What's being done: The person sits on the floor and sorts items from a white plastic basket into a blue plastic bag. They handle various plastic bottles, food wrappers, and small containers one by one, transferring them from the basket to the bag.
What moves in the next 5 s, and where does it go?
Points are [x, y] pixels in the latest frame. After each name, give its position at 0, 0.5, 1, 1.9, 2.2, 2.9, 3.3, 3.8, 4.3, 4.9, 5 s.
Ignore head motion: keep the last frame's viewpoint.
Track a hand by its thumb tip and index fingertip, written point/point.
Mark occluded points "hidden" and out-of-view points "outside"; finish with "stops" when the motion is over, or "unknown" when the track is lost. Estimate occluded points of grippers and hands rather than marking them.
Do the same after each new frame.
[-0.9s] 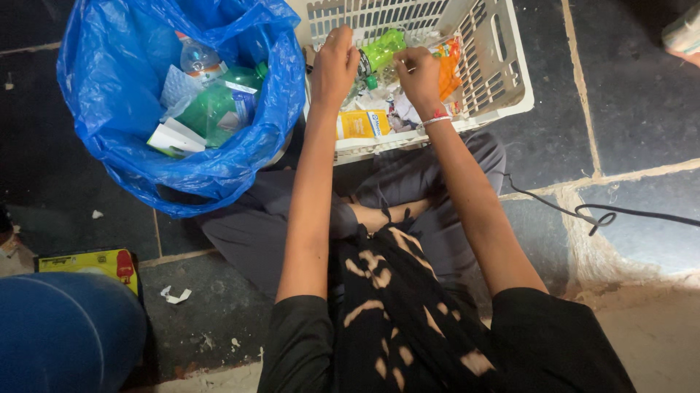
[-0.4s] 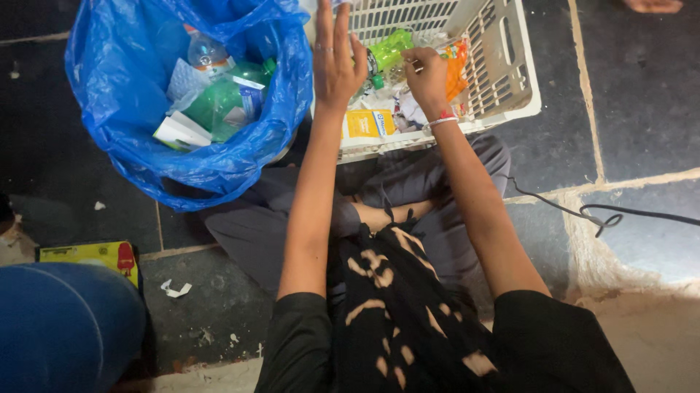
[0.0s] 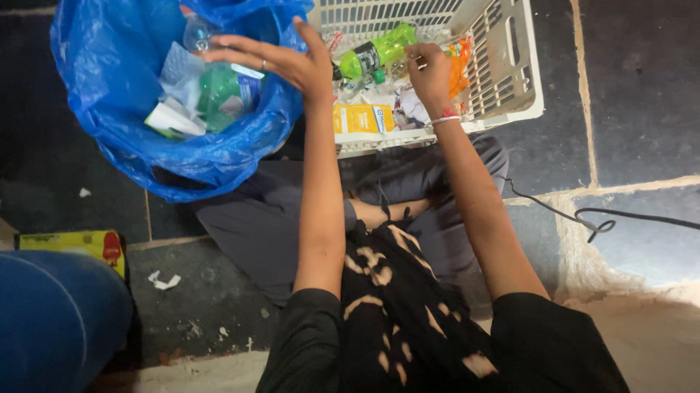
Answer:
left hand: [290, 19]/[222, 43] [356, 30]/outside [396, 87]/[389, 70] [381, 44]/[378, 47] [382, 43]/[378, 46] [380, 32]/[372, 36] [353, 19]/[357, 14] [368, 66]/[362, 63] [372, 71]/[364, 67] [365, 64]/[365, 63] [366, 60]/[365, 61]
right hand: [411, 60]/[409, 50] [412, 60]/[410, 35] [405, 53]/[404, 45] [422, 48]/[417, 46] [420, 49]/[419, 45] [432, 53]/[430, 49] [442, 50]/[443, 47] [369, 11]/[369, 7] [274, 59]/[231, 29] [395, 23]/[391, 17] [391, 29]/[384, 29]

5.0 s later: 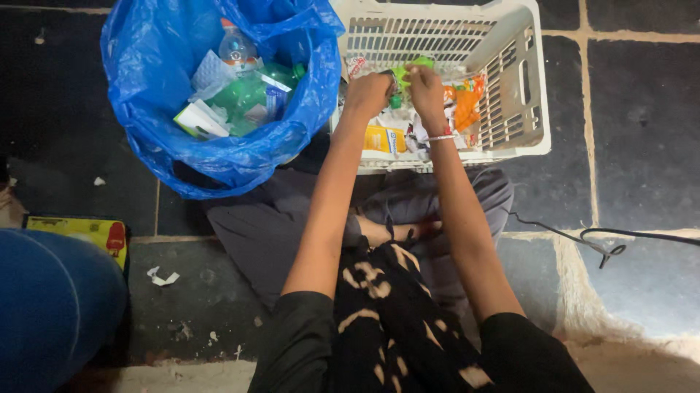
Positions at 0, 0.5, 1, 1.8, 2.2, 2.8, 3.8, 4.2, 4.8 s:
blue and white toothbrush: hidden hidden [412, 73] [421, 75] [423, 77] [467, 83] hidden hidden hidden
left hand: [387, 90]/[385, 90] [386, 82]/[386, 82] [388, 76]/[386, 75] [380, 79]/[384, 76] [375, 80]/[378, 80] [372, 93]/[373, 93] [369, 106]/[369, 106] [370, 102]/[371, 96] [370, 108]/[368, 104]
right hand: [412, 65]/[405, 64] [397, 79]/[393, 85] [428, 69]/[420, 80] [450, 76]/[438, 81] [452, 78]/[439, 83] [475, 78]/[474, 73] [300, 53]/[286, 42] [371, 50]/[367, 44] [437, 101]/[426, 75]

